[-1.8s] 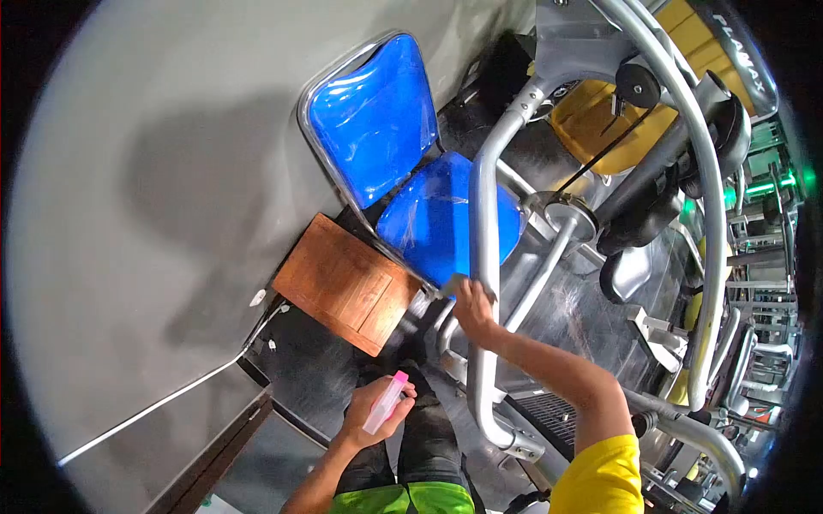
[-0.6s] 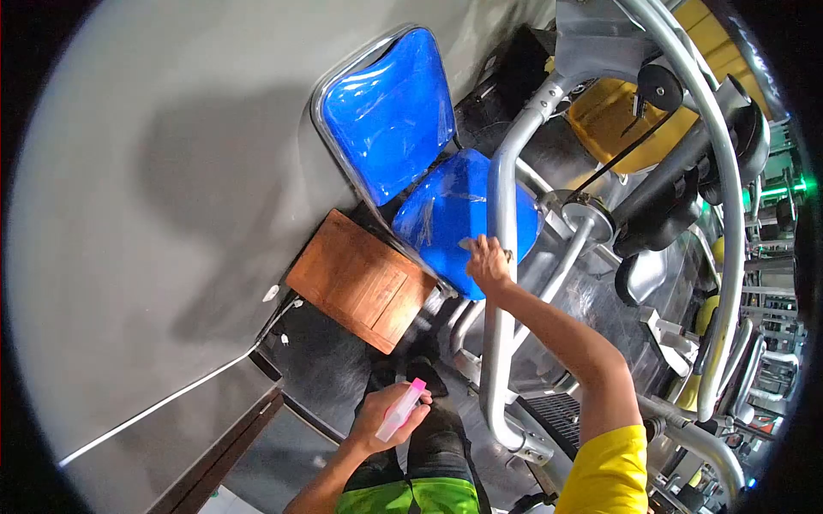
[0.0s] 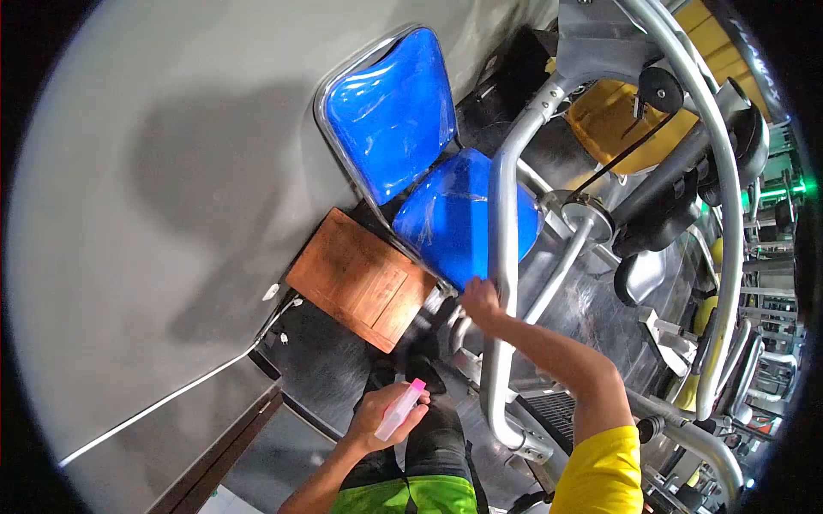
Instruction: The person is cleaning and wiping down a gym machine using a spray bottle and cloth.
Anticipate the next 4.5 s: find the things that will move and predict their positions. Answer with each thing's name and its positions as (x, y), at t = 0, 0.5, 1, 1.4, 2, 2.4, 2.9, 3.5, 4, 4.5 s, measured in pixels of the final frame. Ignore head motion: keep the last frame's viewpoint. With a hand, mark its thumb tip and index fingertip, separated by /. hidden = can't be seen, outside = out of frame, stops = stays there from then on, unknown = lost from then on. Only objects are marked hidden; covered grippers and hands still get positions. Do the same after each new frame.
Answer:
translucent spray bottle with pink nozzle: (400, 410) (419, 408) (438, 411) (445, 410) (452, 415) (454, 406) (470, 399) (493, 393) (484, 351) (497, 341)
beige cleaning cloth: (475, 291) (470, 334) (507, 281) (506, 273) (513, 264) (506, 294) (507, 313) (514, 241) (517, 338) (525, 331)
left hand: (425, 410)/(424, 398) (443, 409)/(444, 397) (461, 414)/(462, 403) (468, 414)/(468, 405) (475, 420)/(476, 410) (478, 412)/(478, 401) (492, 402)/(492, 390) (512, 392)/(512, 380) (500, 355)/(496, 353) (516, 340)/(511, 338)
right hand: (471, 308)/(470, 300) (494, 337)/(485, 317) (499, 328)/(499, 303) (493, 304)/(521, 279) (513, 289)/(523, 274) (508, 297)/(501, 296) (501, 325)/(502, 315) (513, 263)/(505, 259) (523, 345)/(513, 340) (529, 344)/(521, 338)

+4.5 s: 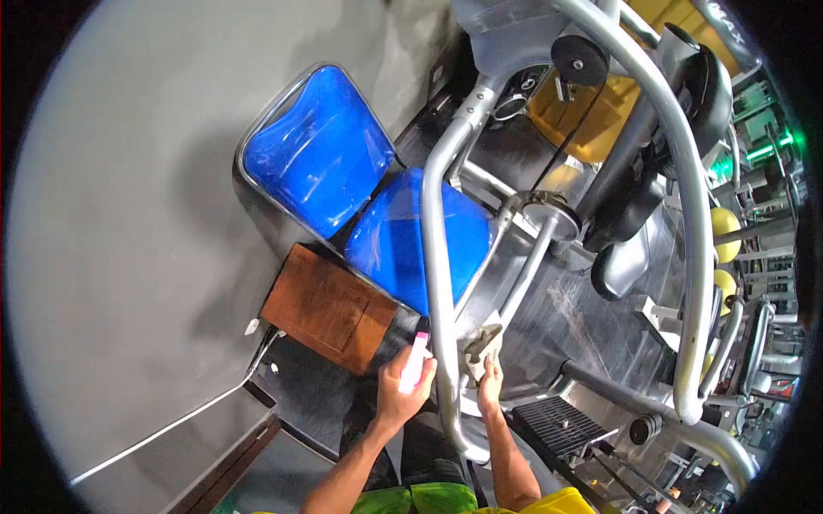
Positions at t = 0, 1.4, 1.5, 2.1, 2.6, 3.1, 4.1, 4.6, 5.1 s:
translucent spray bottle with pink nozzle: (413, 364) (374, 394) (375, 395) (350, 402) (313, 402) (290, 384) (319, 397) (318, 390) (307, 389)
beige cleaning cloth: (482, 344) (427, 268) (423, 236) (433, 300) (425, 262) (397, 301) (435, 314) (427, 268) (421, 237)
left hand: (433, 362)/(427, 360) (396, 393)/(393, 384) (398, 395)/(395, 386) (372, 401)/(370, 394) (330, 404)/(329, 397) (308, 390)/(309, 382) (339, 405)/(340, 396) (340, 397)/(338, 387) (328, 388)/(325, 378)
right hand: (486, 357)/(480, 352) (435, 287)/(437, 260) (432, 258)/(434, 231) (436, 329)/(432, 305) (428, 288)/(426, 263) (418, 316)/(407, 296) (419, 322)/(424, 310) (422, 295)/(426, 278) (423, 275)/(426, 262)

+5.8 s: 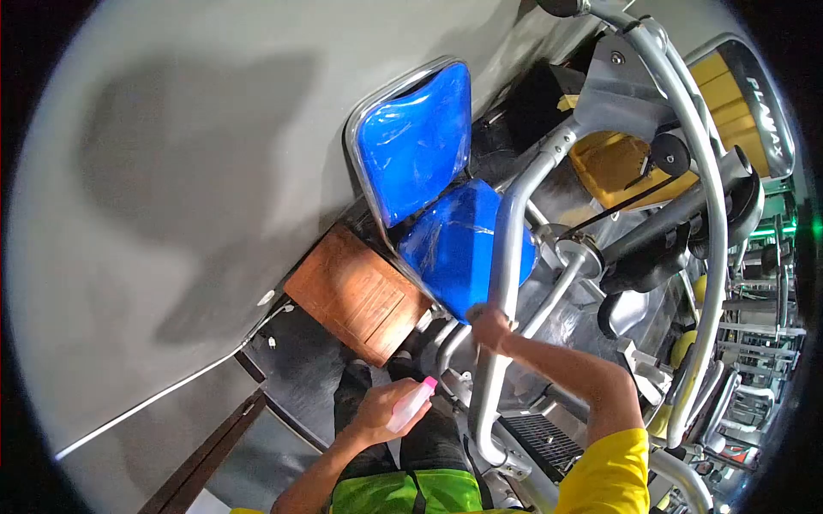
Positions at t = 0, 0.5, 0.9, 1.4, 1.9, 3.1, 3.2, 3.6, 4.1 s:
translucent spray bottle with pink nozzle: (410, 405) (432, 412) (423, 400) (444, 387) (446, 381) (484, 370) (490, 370) (485, 357) (493, 348)
beige cleaning cloth: (477, 314) (470, 338) (490, 276) (523, 257) (513, 319) (504, 321) (499, 349) (517, 252) (524, 291)
left hand: (427, 405)/(427, 392) (448, 412)/(448, 405) (445, 400)/(445, 391) (463, 389)/(465, 381) (467, 387)/(472, 376) (503, 373)/(506, 366) (508, 371)/(513, 363) (503, 362)/(506, 352) (512, 352)/(515, 341)
right hand: (480, 333)/(481, 330) (473, 358)/(469, 353) (520, 330)/(505, 304) (507, 275)/(519, 258) (497, 341)/(509, 321) (508, 322)/(494, 327) (504, 336)/(493, 328) (517, 265)/(505, 271) (499, 318)/(508, 299)

